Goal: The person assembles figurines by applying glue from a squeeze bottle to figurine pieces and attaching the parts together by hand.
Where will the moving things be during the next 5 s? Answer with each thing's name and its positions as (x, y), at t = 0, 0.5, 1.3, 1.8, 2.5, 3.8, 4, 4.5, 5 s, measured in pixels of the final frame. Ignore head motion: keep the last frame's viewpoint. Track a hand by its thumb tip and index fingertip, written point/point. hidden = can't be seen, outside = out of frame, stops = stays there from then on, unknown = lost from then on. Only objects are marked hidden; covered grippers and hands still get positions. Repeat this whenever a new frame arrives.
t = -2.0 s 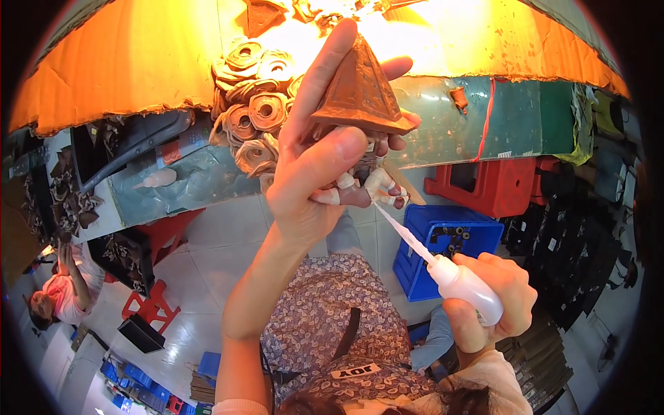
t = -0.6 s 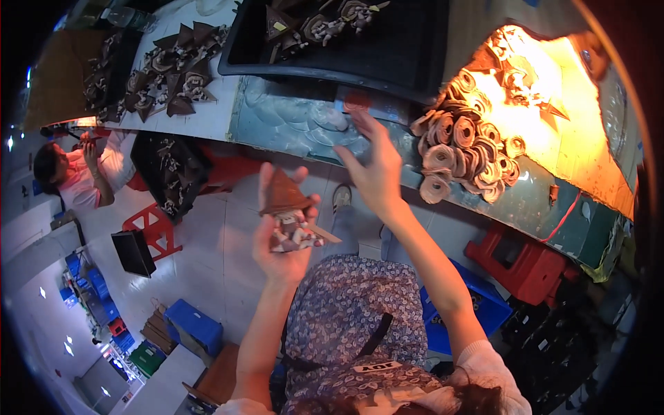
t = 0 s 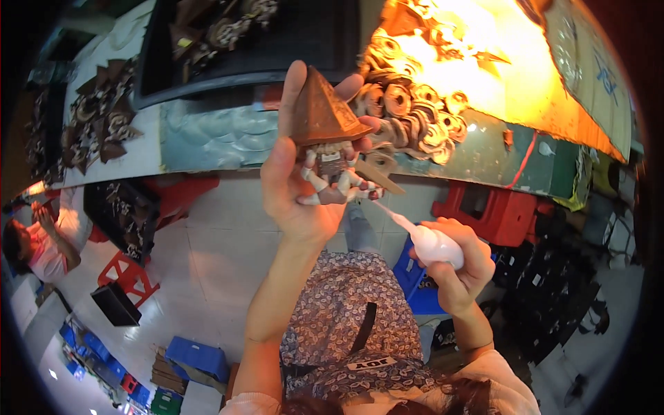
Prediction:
figurine with brown pyramid helmet: (330, 143) (435, 150) (451, 151) (447, 152) (436, 158) (450, 170) stops
white squeeze glue bottle: (436, 247) (489, 264) (499, 267) (497, 268) (495, 155) (517, 152) stops
left hand: (270, 139)/(299, 68) (391, 133)/(408, 63) (421, 138)/(430, 70) (412, 138)/(427, 72) (419, 139)/(425, 92) (449, 153)/(442, 116) (453, 158)/(443, 118) (454, 162)/(436, 120) (451, 162)/(434, 120)
right hand: (415, 266)/(427, 225) (461, 278)/(478, 245) (467, 280)/(492, 249) (464, 286)/(489, 253) (492, 156)/(505, 147) (433, 221)/(460, 205) (436, 220)/(462, 205) (430, 226)/(458, 212) (430, 222)/(455, 212)

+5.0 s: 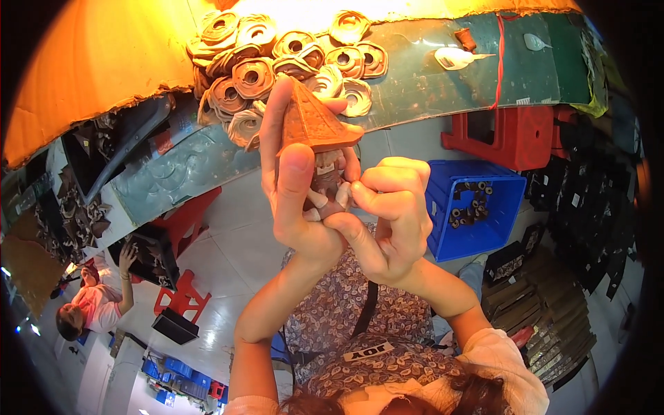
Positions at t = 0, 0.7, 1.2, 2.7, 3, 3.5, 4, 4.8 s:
figurine with brown pyramid helmet: (323, 149) (314, 144) (319, 137) (279, 111) (246, 98) (217, 88) (229, 89) (239, 88)
white squeeze glue bottle: (452, 57) (452, 57) (452, 57) (461, 60) (428, 137) (436, 229) (437, 228) (450, 239)
left hand: (283, 147)/(282, 82) (261, 140)/(276, 79) (265, 133)/(292, 74) (266, 114)/(295, 78) (235, 105)/(258, 57) (205, 121)/(228, 63) (203, 129)/(250, 27) (225, 125)/(254, 29)
right hand: (325, 221)/(357, 198) (315, 212)/(348, 186) (371, 192)/(377, 149) (446, 60)/(463, 47) (409, 153)/(416, 106) (409, 262)/(438, 184) (409, 246)/(441, 186) (416, 254)/(456, 192)

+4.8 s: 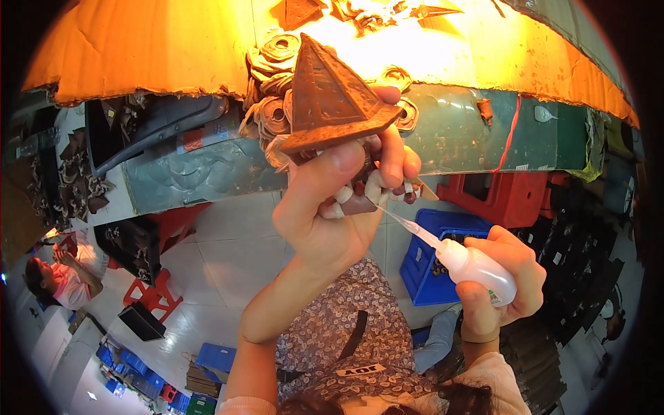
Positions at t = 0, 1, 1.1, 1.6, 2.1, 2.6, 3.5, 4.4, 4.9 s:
figurine with brown pyramid helmet: (344, 127) (354, 126) (354, 128) (386, 148) (369, 163) (355, 164) (367, 166) (367, 171) (371, 173)
white squeeze glue bottle: (475, 272) (466, 108) stops
left hand: (328, 155)/(364, 78) (297, 134)/(352, 83) (296, 132)/(354, 81) (300, 133)/(379, 125) (304, 151)/(354, 149) (302, 155)/(344, 153) (303, 155)/(348, 155) (304, 162)/(347, 159) (306, 162)/(354, 163)
right hand: (437, 285)/(472, 241) (456, 116)/(471, 100) (454, 110)/(470, 95) (367, 213)/(404, 175) (350, 221)/(381, 185) unknown

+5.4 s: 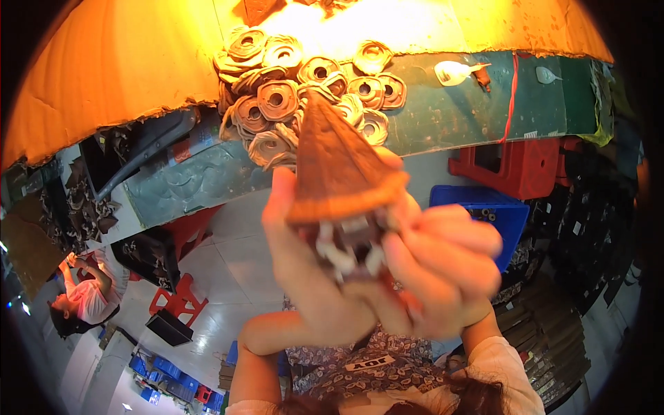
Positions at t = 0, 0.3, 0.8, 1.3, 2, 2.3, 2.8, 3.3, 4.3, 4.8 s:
figurine with brown pyramid helmet: (347, 197) (352, 295) (309, 171) (303, 158) (572, 62) hidden hidden hidden hidden hidden
white squeeze glue bottle: (452, 73) (452, 73) (452, 73) (452, 73) (452, 73) (452, 73) (452, 73) (452, 73) (457, 134) (503, 242)
figurine with brown pyramid helmet: hidden hidden hidden hidden hidden hidden (297, 16) (353, 41) (332, 146) (358, 134)
left hand: (277, 176)/(367, 162) (243, 241)/(325, 111) (249, 162)/(322, 151) (258, 150)/(314, 135) (513, 229)/(508, 219) (478, 229)/(475, 218) (332, 33)/(304, 18) (384, 82)/(384, 76) (376, 209)/(281, 100) (372, 233)/(299, 77)
right hand: (349, 270)/(385, 242) (383, 338)/(410, 329) (332, 240)/(367, 182) (327, 225)/(352, 178) (567, 70)/(567, 66) (541, 8)/(546, 10) (406, 189)/(398, 184) (429, 85)/(422, 66) (440, 143)/(439, 108) (469, 267)/(488, 206)

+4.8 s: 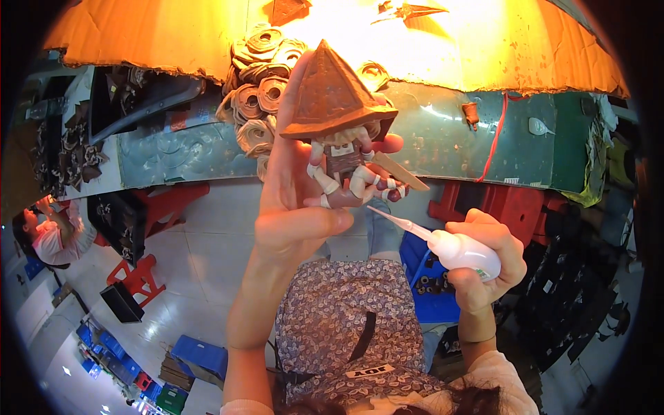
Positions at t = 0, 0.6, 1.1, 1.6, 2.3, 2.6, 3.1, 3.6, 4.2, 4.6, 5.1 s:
white squeeze glue bottle: (464, 254) (471, 260) (477, 259) (476, 257) (443, 101) (437, 92) stops
figurine with brown pyramid helmet: (341, 130) (350, 129) (360, 125) (359, 124) (329, 119) (323, 120) (342, 154) (336, 159) (333, 160) (335, 159) (324, 163)
left hand: (332, 218)/(305, 70) (337, 229)/(355, 83) (347, 222)/(360, 77) (349, 218)/(355, 76) (335, 187)/(303, 74) (248, 116)/(326, 87) (290, 128)/(336, 110) (287, 138)/(324, 123) (284, 142)/(322, 128) (285, 141)/(321, 128) (273, 151)/(323, 140)
right hand: (426, 281)/(455, 223) (434, 277)/(467, 228) (441, 275)/(472, 230) (438, 273)/(470, 228) (437, 107)/(445, 89) (446, 112)/(473, 95) (349, 211)/(366, 178) (347, 215)/(358, 187) (342, 218)/(355, 185) (343, 215)/(356, 185) (335, 219)/(358, 164)

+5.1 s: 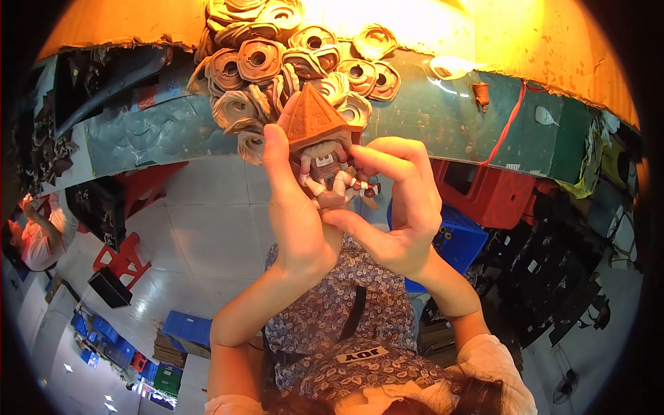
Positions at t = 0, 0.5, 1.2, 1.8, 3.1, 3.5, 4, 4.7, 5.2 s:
figurine with brown pyramid helmet: (321, 144) (329, 155) (330, 162) (326, 159) (327, 152) (326, 150) (313, 147) (312, 143) (311, 123)
left hand: (258, 130)/(319, 114) (270, 135)/(320, 115) (256, 143)/(338, 140) (284, 124)/(323, 112) (280, 121)/(323, 109) (275, 122)/(320, 111) (261, 122)/(311, 107) (262, 116)/(315, 107) (254, 91)/(327, 89)
right hand: (332, 210)/(364, 148) (341, 225)/(358, 188) (337, 230)/(356, 201) (346, 218)/(350, 194) (345, 201)/(358, 208) (343, 203)/(359, 208) (335, 197)/(346, 207) (331, 190)/(342, 193) (347, 181)/(346, 172)

